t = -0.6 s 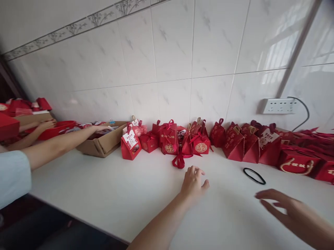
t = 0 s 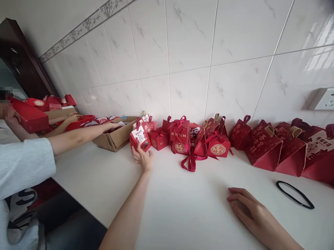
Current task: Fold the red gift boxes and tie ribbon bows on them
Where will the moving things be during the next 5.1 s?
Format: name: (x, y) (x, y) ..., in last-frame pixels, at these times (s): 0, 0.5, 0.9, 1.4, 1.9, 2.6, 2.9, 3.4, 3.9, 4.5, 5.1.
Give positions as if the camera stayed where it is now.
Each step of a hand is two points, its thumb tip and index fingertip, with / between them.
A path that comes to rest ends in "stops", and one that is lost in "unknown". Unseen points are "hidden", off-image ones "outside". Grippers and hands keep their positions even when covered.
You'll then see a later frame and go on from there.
red gift box with white picture card and window: (140, 140) (141, 139) (156, 156) (279, 229) (277, 220) (265, 220) (266, 224) stops
left hand: (150, 151)/(140, 144) (144, 150)/(129, 145) (154, 168)/(147, 160) (244, 225)/(234, 185) (241, 177)/(242, 179) (243, 182)/(236, 190) (249, 192)/(243, 190) stops
right hand: (232, 203)/(228, 204) (231, 200)/(226, 202) (232, 198)/(226, 199) (283, 205)/(283, 191) (274, 206)/(290, 194) (257, 193)/(265, 193) (259, 195)/(258, 191) (264, 197)/(255, 186) (263, 196)/(254, 192) (263, 195)/(262, 187) (267, 197)/(256, 194)

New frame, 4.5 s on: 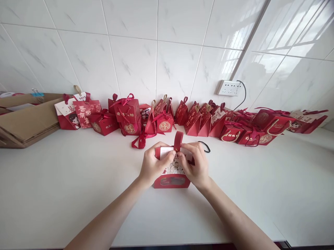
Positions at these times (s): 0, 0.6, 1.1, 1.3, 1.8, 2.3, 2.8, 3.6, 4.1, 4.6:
right hand: (181, 152)/(180, 146) (183, 153)/(176, 152) (183, 152)/(176, 151) (183, 152)/(176, 150) (183, 152)/(173, 151) (182, 151)/(178, 148) (181, 150)/(178, 148) (181, 148)/(177, 148) (176, 145)/(179, 148) (179, 144)/(180, 151)

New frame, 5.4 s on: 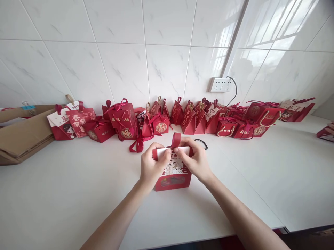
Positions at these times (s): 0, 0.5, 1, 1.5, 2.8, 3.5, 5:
red gift box with white picture card and window: (172, 169) (173, 170) (174, 170) (174, 170) (174, 171) (179, 171) (167, 169)
left hand: (170, 149)/(164, 155) (172, 151)/(167, 154) (173, 151)/(169, 156) (174, 152)/(170, 155) (172, 150)/(172, 151) (173, 145)/(171, 148) (163, 151)/(162, 152)
right hand: (175, 149)/(175, 142) (179, 147)/(176, 150) (180, 150)/(180, 154) (179, 149)/(180, 154) (180, 151)/(178, 154) (179, 150)/(176, 150) (178, 170)/(174, 161)

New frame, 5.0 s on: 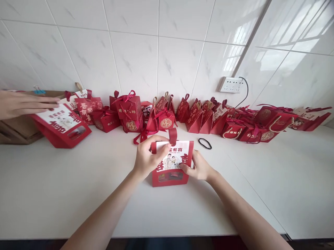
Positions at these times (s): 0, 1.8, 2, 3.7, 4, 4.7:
red gift box with white picture card and window: (171, 162) (192, 148) (187, 145) (200, 157) (183, 159) (188, 138)
left hand: (169, 144)/(168, 145) (173, 159)/(176, 140) (179, 168)/(173, 138) (186, 179)/(180, 142) (183, 166)/(180, 154) (177, 158)/(175, 142)
right hand: (181, 165)/(177, 155) (187, 144)/(182, 145) (185, 144)/(180, 143) unknown

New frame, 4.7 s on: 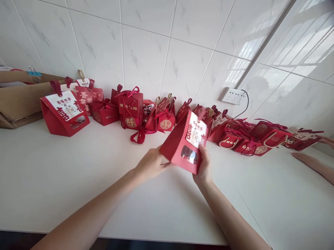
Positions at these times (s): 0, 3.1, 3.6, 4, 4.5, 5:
red gift box with white picture card and window: (65, 113) (65, 113) (61, 114) (58, 118) (159, 156) (165, 152)
left hand: (172, 161)/(172, 145) (172, 169)/(174, 168) (74, 128)/(47, 121) (65, 130)/(47, 126) (150, 161)/(149, 144) (162, 156)/(164, 149)
right hand: (198, 143)/(193, 142) (179, 175)/(182, 179) (162, 158)/(161, 164) (161, 159)/(160, 166) (189, 140)/(179, 140) (169, 152)/(174, 145)

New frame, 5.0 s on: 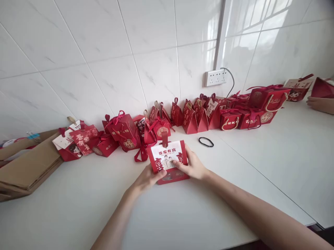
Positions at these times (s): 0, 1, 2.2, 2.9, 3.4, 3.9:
red gift box with white picture card and window: (169, 161) (170, 183) (165, 190) (176, 183) (175, 181) (175, 183)
left hand: (166, 167)/(168, 158) (167, 175)/(164, 164) (168, 180)/(170, 166) (167, 160)/(175, 152) (167, 162)/(176, 153) (166, 161)/(174, 151)
right hand: (172, 161)/(175, 151) (176, 165)/(173, 162) (182, 171)/(175, 164) (177, 163)/(177, 158) (176, 164)/(176, 162) (178, 163)/(175, 164)

